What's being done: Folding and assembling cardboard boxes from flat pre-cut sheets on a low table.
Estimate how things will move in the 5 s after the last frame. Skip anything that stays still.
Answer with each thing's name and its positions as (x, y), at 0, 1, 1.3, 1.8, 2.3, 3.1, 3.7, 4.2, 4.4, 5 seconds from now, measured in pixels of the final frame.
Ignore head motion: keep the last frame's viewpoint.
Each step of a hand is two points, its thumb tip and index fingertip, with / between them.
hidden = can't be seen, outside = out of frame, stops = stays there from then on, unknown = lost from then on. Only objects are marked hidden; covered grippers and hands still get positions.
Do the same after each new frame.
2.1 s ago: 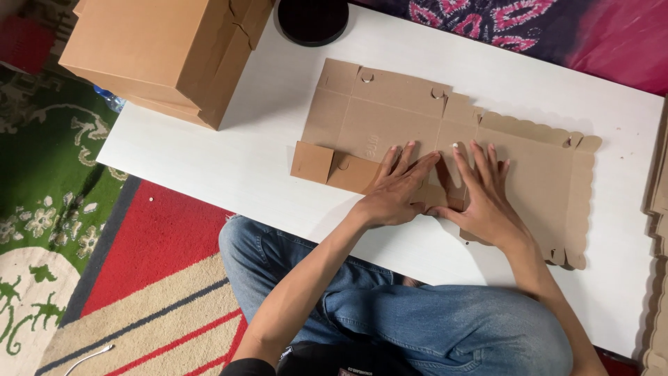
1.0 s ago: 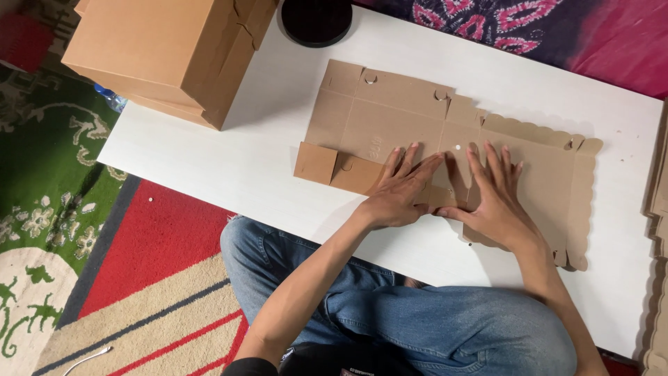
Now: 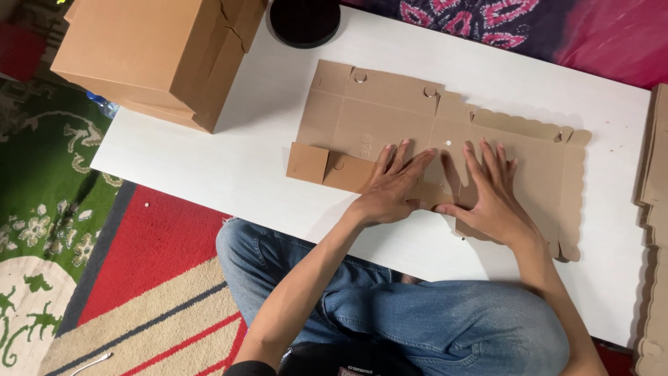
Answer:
right hand: (435, 211)/(464, 145) (439, 217)/(466, 151) (434, 216)/(460, 150) (415, 212)/(436, 147) (441, 215)/(467, 149) (419, 209)/(439, 144) (424, 209)/(445, 144) (418, 210)/(439, 146) (436, 214)/(466, 147) (443, 212)/(482, 145)

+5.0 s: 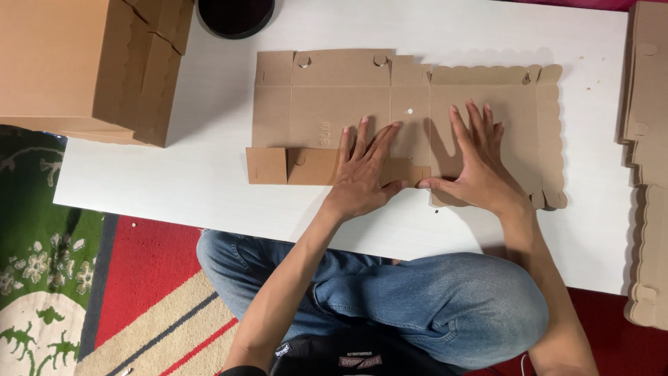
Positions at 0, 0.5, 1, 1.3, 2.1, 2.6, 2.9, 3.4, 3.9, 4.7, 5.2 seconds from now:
flat pre-cut cardboard box sheet: (407, 129) (406, 129) (408, 129) (406, 131) (406, 132) (405, 132) (402, 133) (395, 139) (386, 140) (388, 142) (380, 136)
left hand: (406, 185)/(395, 126) (408, 186)/(394, 127) (411, 187)/(396, 126) (398, 189)/(389, 129) (405, 188)/(392, 128) (402, 189)/(392, 130) (401, 189)/(390, 133) (394, 193)/(389, 141) (391, 195)/(382, 148) (393, 194)/(421, 167) (399, 190)/(420, 169)
right hand: (419, 187)/(452, 107) (415, 188)/(445, 106) (411, 189)/(437, 108) (420, 187)/(454, 106) (409, 191)/(441, 107) (408, 193)/(434, 112) (410, 192)/(441, 107) (410, 226)/(425, 138) (418, 222)/(417, 153) (426, 191)/(427, 140) (426, 198)/(428, 167)

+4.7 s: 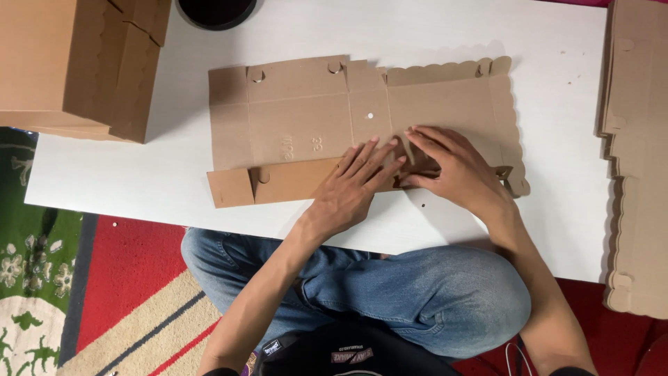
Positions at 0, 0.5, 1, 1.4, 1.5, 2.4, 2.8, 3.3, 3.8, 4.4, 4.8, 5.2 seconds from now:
flat pre-cut cardboard box sheet: (368, 135) (361, 129) (357, 129) (357, 128) (356, 128) (359, 130) (356, 129) (356, 130) (338, 134) stops
left hand: (375, 187)/(402, 159) (381, 182)/(401, 162) (382, 181)/(404, 153) (383, 181)/(404, 152) (383, 182)/(403, 153) (384, 183)/(404, 155) (383, 181)/(403, 154) (382, 180)/(400, 157) (429, 185)/(443, 156) (396, 188)/(405, 174) (405, 185)/(415, 173) (410, 193)/(418, 167)
right hand: (407, 183)/(407, 133) (407, 190)/(408, 160) (417, 194)/(419, 163) (468, 159)/(478, 138) (449, 166)/(462, 142) (486, 160)/(490, 140) (460, 171)/(472, 132) (481, 155)/(482, 119) (482, 159)/(480, 120) (474, 157)/(472, 122) (450, 173)/(443, 138) (471, 155)/(476, 115)

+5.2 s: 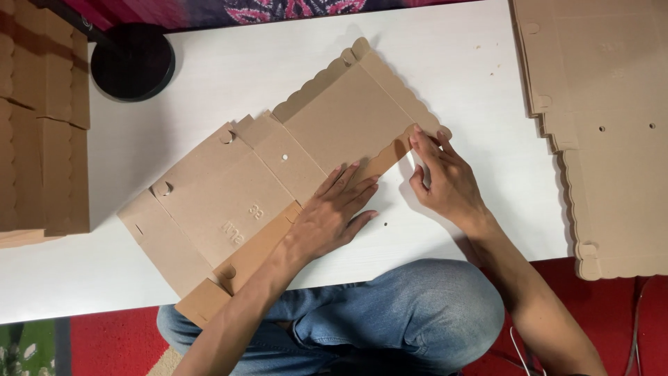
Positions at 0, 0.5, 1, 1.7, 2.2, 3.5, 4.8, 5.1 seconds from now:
left hand: (375, 215)/(377, 187) (392, 213)/(389, 177) (381, 217)/(383, 178) (379, 213)/(378, 189) (381, 208)/(381, 188) (376, 198)/(378, 182) (376, 206)/(368, 190) (372, 207)/(366, 191)
right hand: (423, 165)/(418, 129) (424, 164)/(418, 128) (417, 167)/(410, 137) (423, 159)/(419, 123) (406, 189)/(391, 156) (415, 167)/(404, 139) (396, 176)/(385, 152) (402, 165)/(394, 138)

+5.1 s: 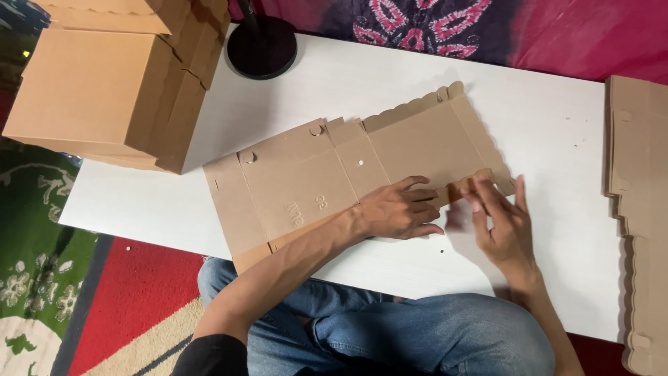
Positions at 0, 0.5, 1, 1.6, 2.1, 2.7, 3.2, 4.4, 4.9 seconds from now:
left hand: (439, 230)/(435, 215) (443, 224)/(437, 211) (444, 222)/(435, 211) (443, 231)/(449, 210) (445, 227)/(433, 221) (452, 246)/(463, 203) (448, 241)/(455, 203) (466, 200)/(477, 173) (442, 207)/(449, 178)
right hand: (475, 202)/(475, 175) (463, 210)/(461, 187) (487, 186)/(492, 165) (495, 194)/(503, 169) (451, 234)/(445, 200) (495, 198)/(504, 171) (498, 199)/(503, 171) (490, 203)/(498, 175) (492, 200)/(498, 174)

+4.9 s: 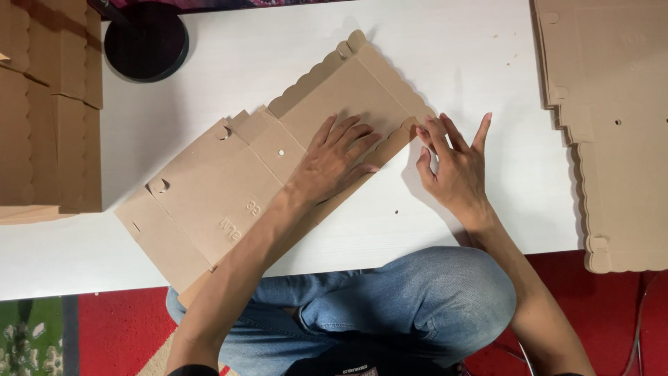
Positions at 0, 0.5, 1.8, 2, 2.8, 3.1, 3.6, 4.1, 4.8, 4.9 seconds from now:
flat pre-cut cardboard box sheet: (290, 169) (303, 157) (298, 162) (297, 162) (297, 160) (297, 162) (296, 160) (291, 161) (288, 165) (289, 167)
left hand: (377, 169)/(377, 137) (380, 163)/(388, 139) (359, 186)/(384, 147) (374, 182)/(383, 141) (359, 185)/(379, 157) (362, 186)/(380, 158) (372, 179)/(381, 155) (372, 173)/(377, 154) (356, 186)/(374, 157) (351, 190)/(374, 157)
right hand: (426, 148)/(425, 119) (398, 187)/(384, 158) (432, 146)/(428, 121) (404, 173)/(390, 152) (420, 150)/(416, 125) (397, 177)/(382, 151) (416, 148)/(414, 124) (415, 149)/(413, 124) (425, 139)/(424, 119) (420, 143)/(418, 122)

